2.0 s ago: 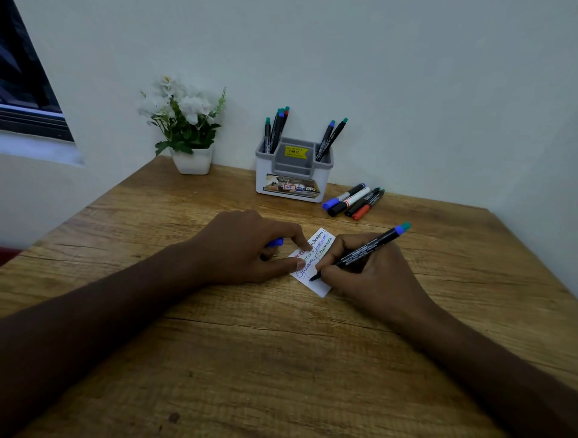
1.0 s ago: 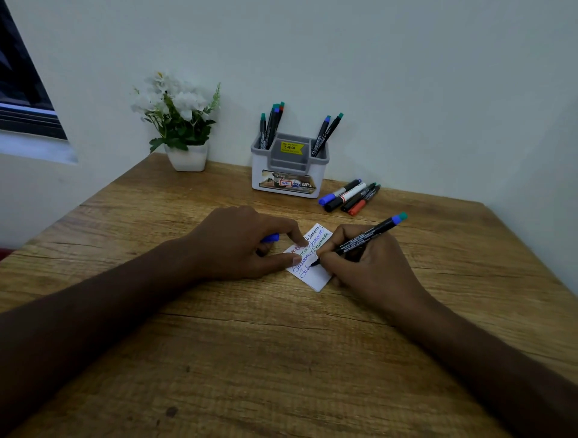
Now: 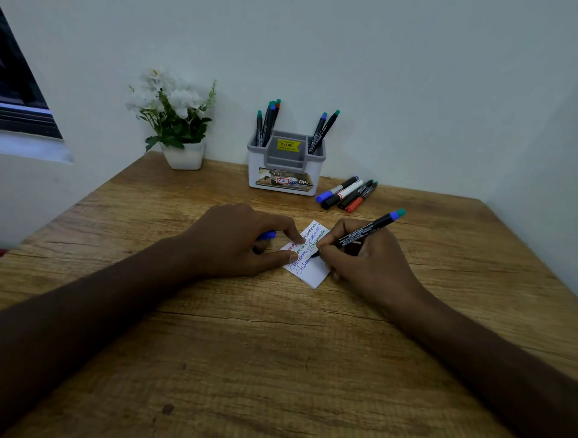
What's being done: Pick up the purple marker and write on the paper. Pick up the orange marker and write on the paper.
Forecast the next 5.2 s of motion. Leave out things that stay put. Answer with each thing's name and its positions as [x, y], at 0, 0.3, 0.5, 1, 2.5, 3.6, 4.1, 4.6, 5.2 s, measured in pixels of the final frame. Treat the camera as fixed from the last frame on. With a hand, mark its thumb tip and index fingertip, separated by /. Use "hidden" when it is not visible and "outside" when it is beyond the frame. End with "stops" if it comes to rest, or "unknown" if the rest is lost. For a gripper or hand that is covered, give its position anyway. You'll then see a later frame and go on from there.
black marker with blue-purple band: [359, 233] [360, 232] [361, 231] [360, 230] [335, 234] [319, 100] [315, 120] [311, 138] [311, 138]
orange marker cap: [354, 205] [354, 205] [354, 205] [354, 205] [354, 205] [354, 205] [354, 205] [353, 208] [345, 190]
small folded white paper with writing: [308, 255] [308, 255] [308, 255] [308, 255] [308, 255] [308, 255] [308, 255] [319, 256] [327, 256]
left hand: [297, 254]/[304, 233] [297, 254]/[303, 233] [297, 254]/[304, 234] [297, 253]/[303, 233] [304, 244]/[325, 200] [322, 108]/[315, 112] [327, 135]/[315, 112] [367, 198]/[351, 193] [344, 188]/[339, 178]
right hand: [321, 247]/[320, 249] [322, 245]/[321, 246] [324, 243]/[323, 245] [328, 241]/[326, 242] [306, 236]/[307, 231] [324, 229]/[315, 221] [320, 233]/[312, 227] [307, 243]/[312, 262] [306, 241]/[309, 259]

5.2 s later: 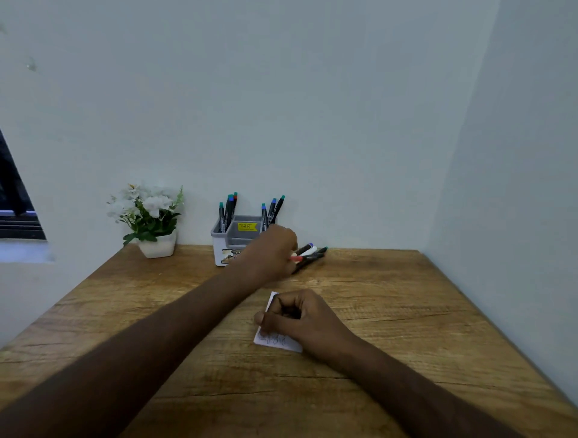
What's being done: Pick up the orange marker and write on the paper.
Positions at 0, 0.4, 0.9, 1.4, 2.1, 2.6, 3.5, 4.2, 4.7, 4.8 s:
black marker with orange band: [308, 257] [263, 264] [269, 287] [244, 272] [267, 289] [266, 289] [300, 297] [297, 297] [300, 295] [302, 293]
orange marker cap: [296, 259] [241, 283] [239, 296] hidden hidden hidden [224, 322] stops
small folded white paper with writing: [281, 323] [281, 325] [265, 332] [265, 332] [265, 332] [265, 332] [270, 335] stops
left hand: [294, 259]/[290, 250] [240, 284]/[239, 293] [256, 296]/[269, 290] [249, 280]/[256, 285] [266, 301]/[274, 295] [270, 308]/[269, 277] [263, 343]/[273, 304] stops
right hand: [255, 314]/[260, 329] [271, 299]/[273, 295] [265, 292]/[264, 269] [312, 256]/[286, 270] [269, 281]/[253, 258] [279, 273]/[257, 259] [288, 301]/[291, 310] [286, 303]/[286, 307] stops

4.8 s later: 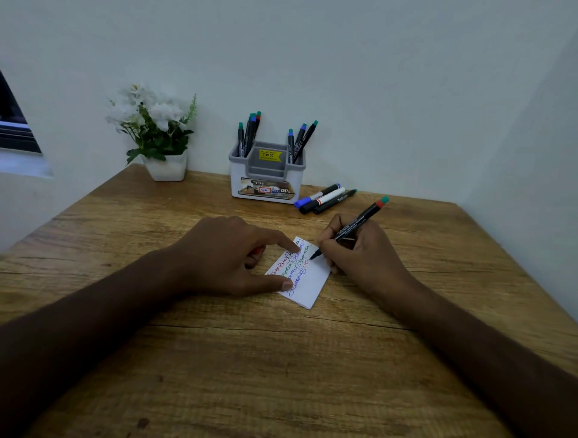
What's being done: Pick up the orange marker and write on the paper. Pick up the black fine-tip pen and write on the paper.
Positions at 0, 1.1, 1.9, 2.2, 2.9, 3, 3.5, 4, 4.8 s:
black marker with orange band: [350, 228] [351, 225] [354, 223] [356, 220] [356, 222] [346, 230] [320, 237] [313, 240] [267, 163]
orange marker cap: [257, 251] [258, 251] [257, 251] [258, 251] [257, 237] [258, 236] [264, 244] [265, 226] [268, 200]
left hand: [292, 281]/[301, 244] [292, 281]/[303, 243] [293, 281]/[305, 244] [293, 281]/[305, 243] [299, 262]/[302, 215] [299, 255]/[302, 208] [292, 265]/[308, 205] [291, 265]/[319, 208] [269, 182]/[267, 174]
right hand: [321, 240]/[320, 243] [326, 236]/[323, 235] [330, 234]/[328, 231] [331, 232]/[330, 229] [324, 224]/[319, 225] [324, 233]/[313, 230] [308, 238]/[305, 237] [289, 243]/[287, 242] [300, 237]/[305, 222]

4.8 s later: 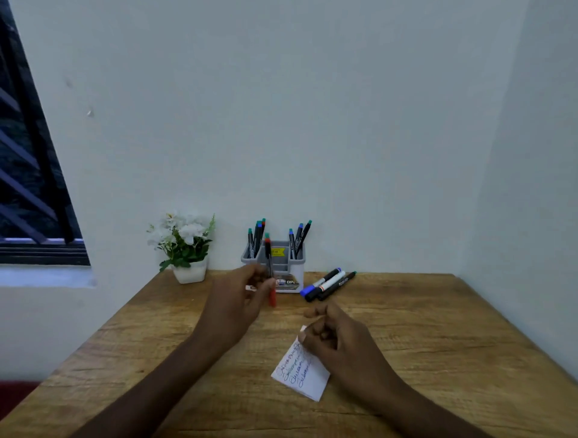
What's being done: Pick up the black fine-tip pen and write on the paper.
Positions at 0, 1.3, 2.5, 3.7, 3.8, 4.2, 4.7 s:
black marker with orange band: [270, 266] [297, 243] stops
black fine-tip pen: [337, 285] [348, 278] [317, 301] [348, 348] stops
black pen cap: [324, 295] hidden hidden [268, 346] stops
left hand: [273, 282]/[271, 276] [337, 293]/[334, 285] [299, 309]/[303, 317] [300, 374]/[303, 342] [299, 376]/[303, 342] [301, 375]/[313, 338] [300, 373]/[312, 337]
right hand: [303, 329]/[306, 314] [300, 345]/[298, 351] [300, 315]/[303, 309] [318, 385]/[312, 383] [316, 386]/[313, 385] [311, 383]/[313, 385] [311, 383]/[315, 385]

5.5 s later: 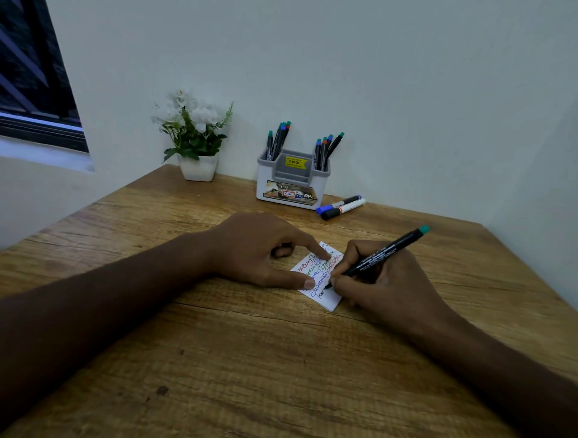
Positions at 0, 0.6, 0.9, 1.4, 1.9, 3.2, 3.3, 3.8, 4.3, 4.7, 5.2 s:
black fine-tip pen: [377, 257] [378, 255] [387, 243] [375, 252] [382, 252] [385, 242] stops
right hand: [331, 281]/[334, 282] [332, 276]/[336, 278] [340, 264]/[343, 267] [331, 271]/[337, 275] [338, 272]/[342, 275] [343, 258]/[347, 262] [341, 261]/[344, 264] [340, 264]/[343, 266] [342, 262]/[346, 265] stops

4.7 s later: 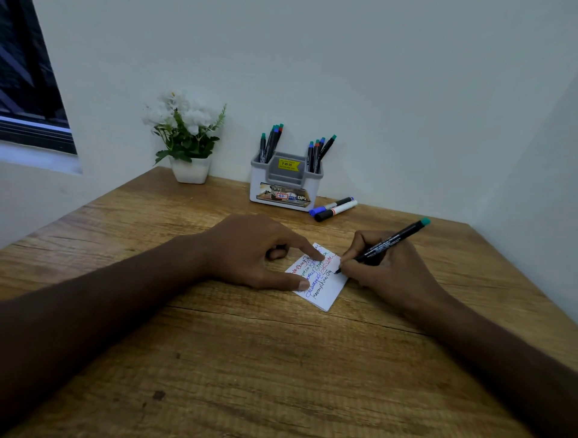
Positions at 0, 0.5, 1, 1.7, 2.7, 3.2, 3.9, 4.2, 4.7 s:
black fine-tip pen: [383, 246] [379, 245] [381, 244] [383, 240] [370, 249] [366, 240] [351, 245] [352, 236] [285, 115]
black pen cap: [275, 251] [275, 251] [275, 251] [275, 251] [291, 229] [294, 234] [306, 239] [313, 238] [282, 153]
left hand: [309, 279]/[326, 246] [307, 278]/[325, 247] [308, 280]/[325, 250] [308, 280]/[326, 249] [298, 243]/[312, 232] [305, 243]/[319, 240] [316, 244]/[332, 230] [323, 243]/[327, 237] [291, 131]/[281, 132]
right hand: [340, 263]/[344, 267] [338, 262]/[341, 264] [340, 260]/[343, 263] [346, 253]/[346, 258] [345, 253]/[333, 253] [346, 241]/[347, 235] [327, 246]/[331, 239] [330, 237]/[337, 232] [314, 249]/[322, 235]

